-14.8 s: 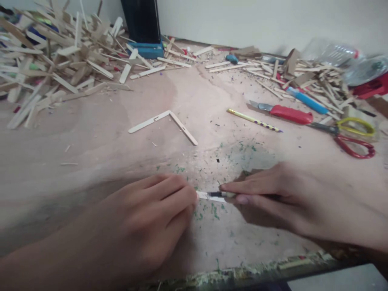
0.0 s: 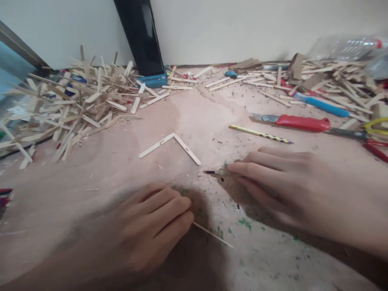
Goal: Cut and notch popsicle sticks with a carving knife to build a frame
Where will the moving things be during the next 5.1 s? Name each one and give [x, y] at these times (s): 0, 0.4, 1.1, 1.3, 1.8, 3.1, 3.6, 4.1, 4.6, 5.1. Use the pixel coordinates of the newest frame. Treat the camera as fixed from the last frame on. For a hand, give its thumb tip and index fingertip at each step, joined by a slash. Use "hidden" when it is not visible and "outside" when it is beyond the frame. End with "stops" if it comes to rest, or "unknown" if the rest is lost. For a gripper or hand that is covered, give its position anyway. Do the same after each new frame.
wooden popsicle stick: [206, 230] [211, 222] [198, 225] [189, 214] [188, 192] [182, 195] [192, 192] stops
carving knife: [225, 172] [223, 177] [222, 200] [153, 215] [161, 188] [124, 206] [141, 207] [138, 214] [133, 223] [139, 213]
left hand: [184, 221]/[192, 224] [182, 235]/[197, 236] [178, 219]/[183, 224] [167, 202]/[178, 213] [171, 191]/[177, 204] [162, 193]/[165, 215] [170, 213]/[166, 224] [175, 210]/[166, 221] [175, 210]/[167, 221] [173, 213]/[165, 226]
right hand: [234, 187]/[234, 178] [240, 184]/[229, 186] [273, 167]/[284, 204] unknown

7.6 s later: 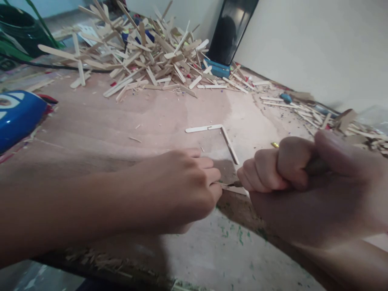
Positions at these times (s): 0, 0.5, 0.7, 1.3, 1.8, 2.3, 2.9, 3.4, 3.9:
carving knife: [238, 184] [238, 189] [242, 191] [240, 187] [244, 183] [244, 184] [239, 183] [240, 188] [250, 190]

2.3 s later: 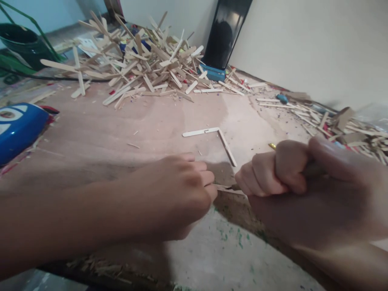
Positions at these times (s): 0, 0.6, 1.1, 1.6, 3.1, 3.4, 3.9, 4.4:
wooden popsicle stick: [224, 189] [224, 188] [224, 189] [223, 189] [222, 186] [222, 186] [208, 187] [214, 186]
carving knife: [236, 187] [231, 186] [232, 190] [241, 192] [228, 182] [225, 183] hidden hidden
left hand: [197, 199]/[193, 211] [198, 199]/[192, 211] [197, 200]/[193, 210] [199, 200]/[192, 208] [193, 198]/[192, 210] [194, 199]/[192, 209] [201, 196]/[198, 204] [205, 192]/[196, 205]

